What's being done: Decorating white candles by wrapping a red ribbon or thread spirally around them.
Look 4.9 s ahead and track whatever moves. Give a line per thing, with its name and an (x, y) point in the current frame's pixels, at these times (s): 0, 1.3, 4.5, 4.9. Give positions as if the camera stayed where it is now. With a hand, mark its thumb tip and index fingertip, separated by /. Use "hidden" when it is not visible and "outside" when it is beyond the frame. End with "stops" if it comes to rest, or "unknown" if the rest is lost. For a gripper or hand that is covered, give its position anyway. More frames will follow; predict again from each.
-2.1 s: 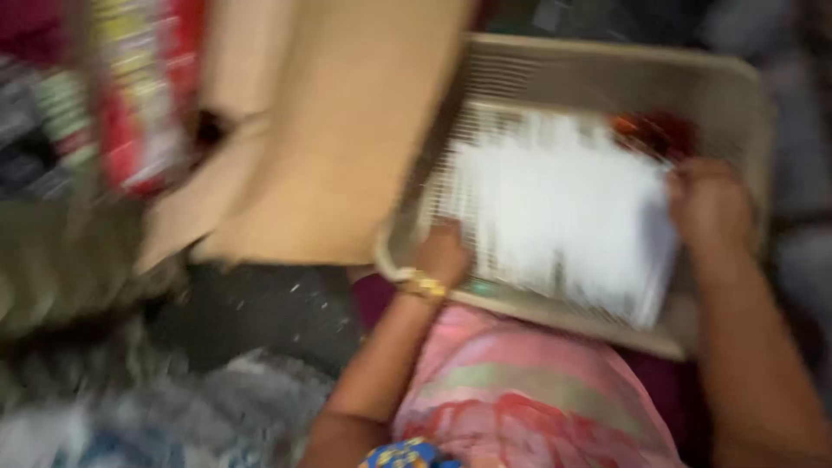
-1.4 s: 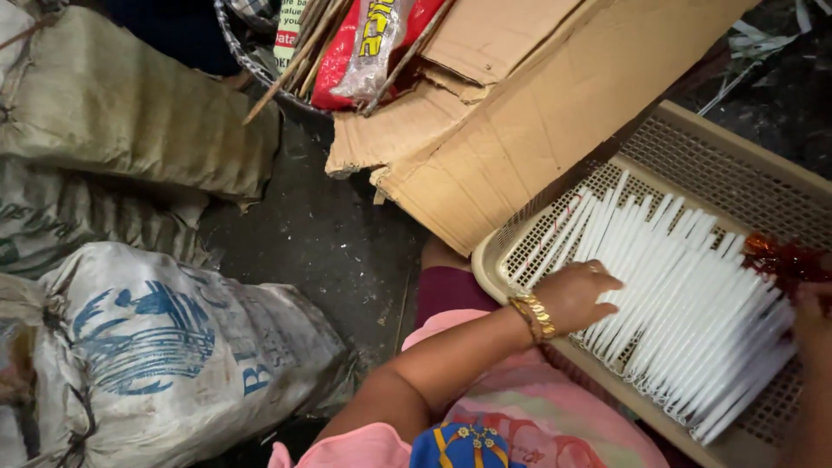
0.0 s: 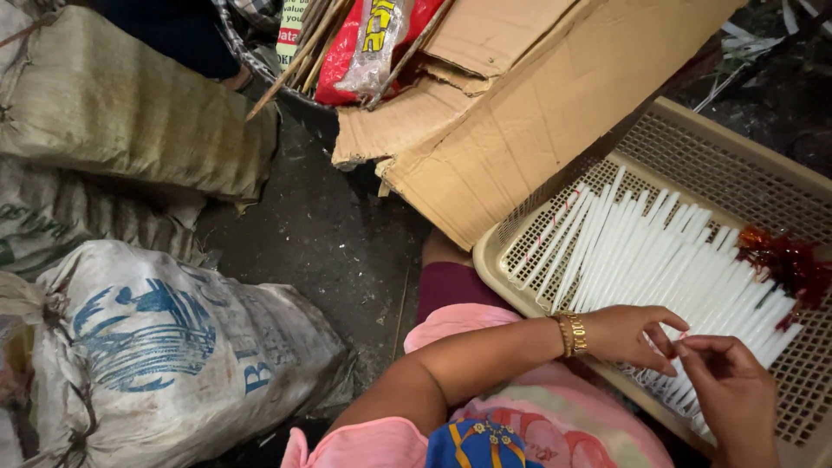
thin red ribbon: (681, 338) (648, 335) (660, 347) (648, 318)
left hand: (672, 367)/(679, 343) (618, 332)/(621, 333) (598, 268)/(599, 268) (544, 245)/(550, 238)
right hand: (685, 349)/(687, 343) (704, 347)/(705, 349) unknown

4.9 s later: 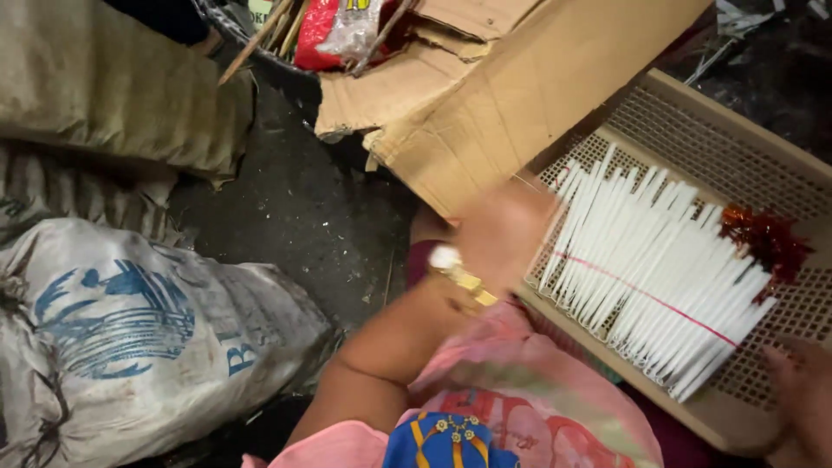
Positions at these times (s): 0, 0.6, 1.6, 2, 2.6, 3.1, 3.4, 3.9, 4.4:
white taper candle: hidden hidden hidden (532, 220) (635, 242) (661, 309) (640, 322) (664, 321) (622, 325)
thin red ribbon: (643, 294) (635, 309) (661, 317) (654, 359) (671, 326) (698, 334) (700, 339) (713, 340) (711, 326)
left hand: (549, 220)/(555, 212) (599, 295)/(596, 288) (595, 230)/(595, 226) (544, 207)/(531, 199) (632, 250)/(642, 235) (667, 314)/(693, 293) (675, 314)/(692, 299) (679, 331)/(698, 315) (666, 311)/(688, 298)
right hand: (758, 337)/(775, 333) (683, 334)/(671, 331) (675, 315)/(678, 312) (721, 342)/(723, 342) (680, 322)/(681, 321) (675, 313)/(680, 313) (673, 316)/(676, 313) (673, 323)/(682, 329) (699, 323)/(696, 324)

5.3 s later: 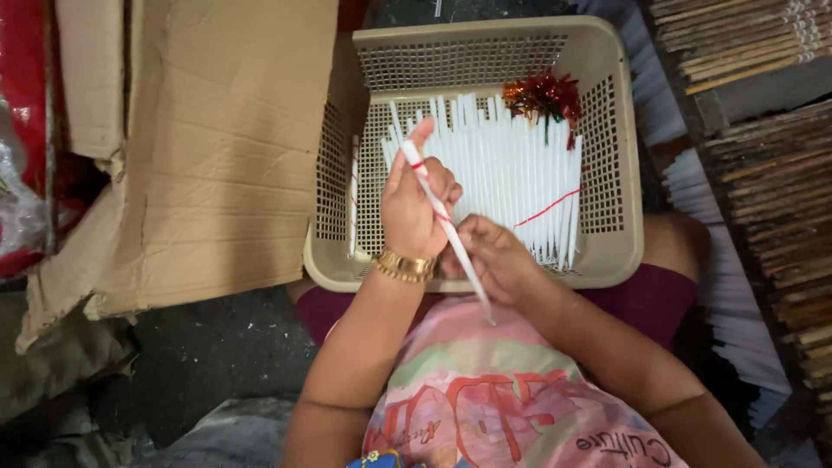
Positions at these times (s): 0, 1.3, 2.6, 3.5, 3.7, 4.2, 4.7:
white taper candle: (447, 227) (415, 140) (374, 184) (377, 207) (375, 139) (370, 184) (370, 184)
white taper candle: hidden hidden hidden hidden hidden (403, 184) (453, 202)
thin red ribbon: (530, 218) (543, 215) (551, 201) (514, 184) (532, 188) (538, 191) (532, 182)
left hand: (417, 156)/(430, 127) (467, 218)/(465, 178) (467, 235)/(419, 173) (458, 232)/(456, 198) (399, 209)/(396, 192) (401, 185)/(387, 166) (449, 199)/(455, 190)
right hand: (468, 231)/(462, 236) (486, 221)/(486, 224) (486, 236)/(495, 235) (516, 209)/(522, 213) (556, 190)/(560, 194) (528, 209)/(541, 213) (515, 199)/(496, 190)

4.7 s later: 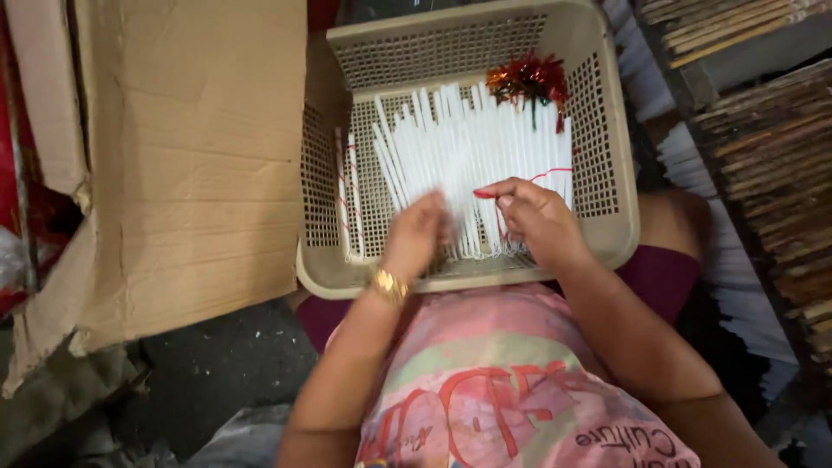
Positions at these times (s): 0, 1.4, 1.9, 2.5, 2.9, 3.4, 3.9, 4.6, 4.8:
white taper candle: (445, 208) (456, 270) (451, 272) (449, 263) (434, 241) (456, 212) (422, 180) (381, 157) (361, 177)
thin red ribbon: (520, 185) (522, 193) (520, 201) (528, 189) (513, 193) (482, 221) (462, 231) (468, 229) (471, 228)
left hand: (440, 205)/(446, 195) (463, 236)/(475, 227) (464, 234)/(474, 209) (460, 224)/(473, 205) (418, 188)/(445, 176) (434, 197)/(446, 185) (428, 199)/(431, 174) (454, 232)/(449, 195) (455, 232)/(441, 190)
right hand: (504, 203)/(485, 195) (487, 239)/(490, 237) (492, 229)/(494, 226) (490, 223)/(489, 224) (470, 231)/(471, 235) (471, 222)/(469, 227) (465, 231)/(464, 235) (472, 229)/(473, 230) (477, 227)/(475, 227)

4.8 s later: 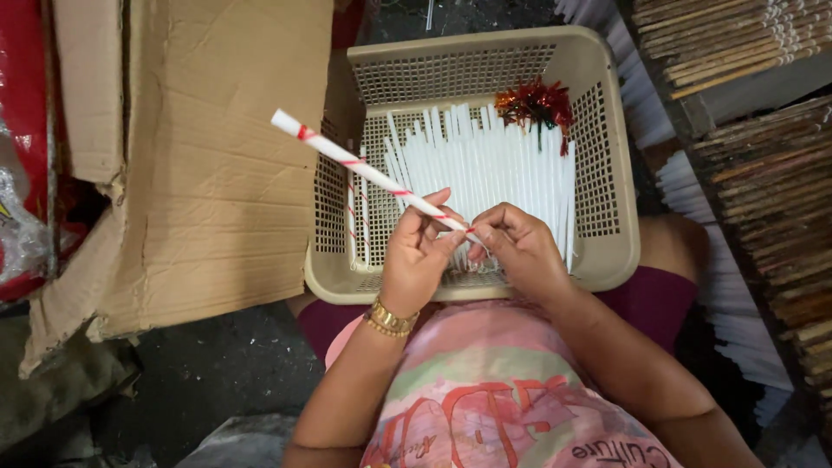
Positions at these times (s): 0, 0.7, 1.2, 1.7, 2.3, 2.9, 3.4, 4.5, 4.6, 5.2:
white taper candle: (374, 175) (355, 208) (367, 202) (369, 263) (362, 194) (361, 208) stops
white taper candle: hidden hidden hidden hidden hidden hidden (479, 234) (482, 164) (487, 162) (489, 208)
thin red ribbon: (474, 233) (475, 240) (484, 247) (483, 246) (530, 229) (538, 220) (522, 211) (551, 145) (546, 155) (509, 241)
left hand: (461, 236)/(449, 194) (458, 241)/(425, 189) (468, 246)/(438, 193) (470, 256)/(471, 230) (378, 225)/(370, 217) (428, 208)/(419, 195) (459, 257)/(458, 254) (477, 203)/(480, 165) (483, 198)/(483, 162) (511, 195)/(515, 184)
right hand: (480, 231)/(479, 232) (481, 244)/(488, 243) (484, 248)/(494, 249) (482, 244)/(494, 244) (550, 200)/(556, 208) (534, 206)/(539, 217) (534, 196)/(522, 207) (562, 158)/(560, 154) (563, 163)/(560, 157) (506, 198)/(499, 190)

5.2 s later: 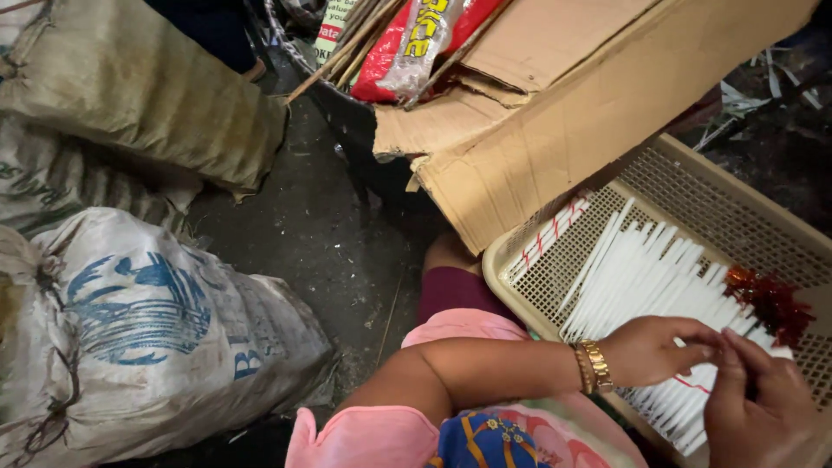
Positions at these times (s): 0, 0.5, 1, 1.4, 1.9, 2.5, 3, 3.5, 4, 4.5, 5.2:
white taper candle: (689, 346) (686, 378) (685, 357) (677, 368) (676, 366) (632, 379) (619, 368) (624, 367) (643, 342) (654, 318) (686, 284)
thin red ribbon: (694, 383) (728, 376) (675, 414) (693, 369) (681, 388) (666, 402) (684, 369) (683, 367) (626, 328) (634, 336) (641, 350)
left hand: (712, 356)/(717, 351) (679, 368)/(707, 358) (673, 364)/(692, 345) (674, 372)/(689, 361) (690, 377)/(714, 358) (683, 377)/(705, 371) (666, 365)/(688, 348) (667, 362)/(693, 352) (662, 269)/(700, 252) (668, 297)/(675, 284) (655, 335)/(675, 307)
right hand: (732, 355)/(730, 344) (708, 364)/(778, 361) (710, 395)/(728, 371) (702, 379)/(742, 364) (688, 375)/(692, 378) (681, 382)/(686, 386) (696, 386)/(696, 385) (691, 378)/(686, 379) (640, 350)/(629, 353) (645, 355)/(642, 355) (651, 359)/(646, 364)

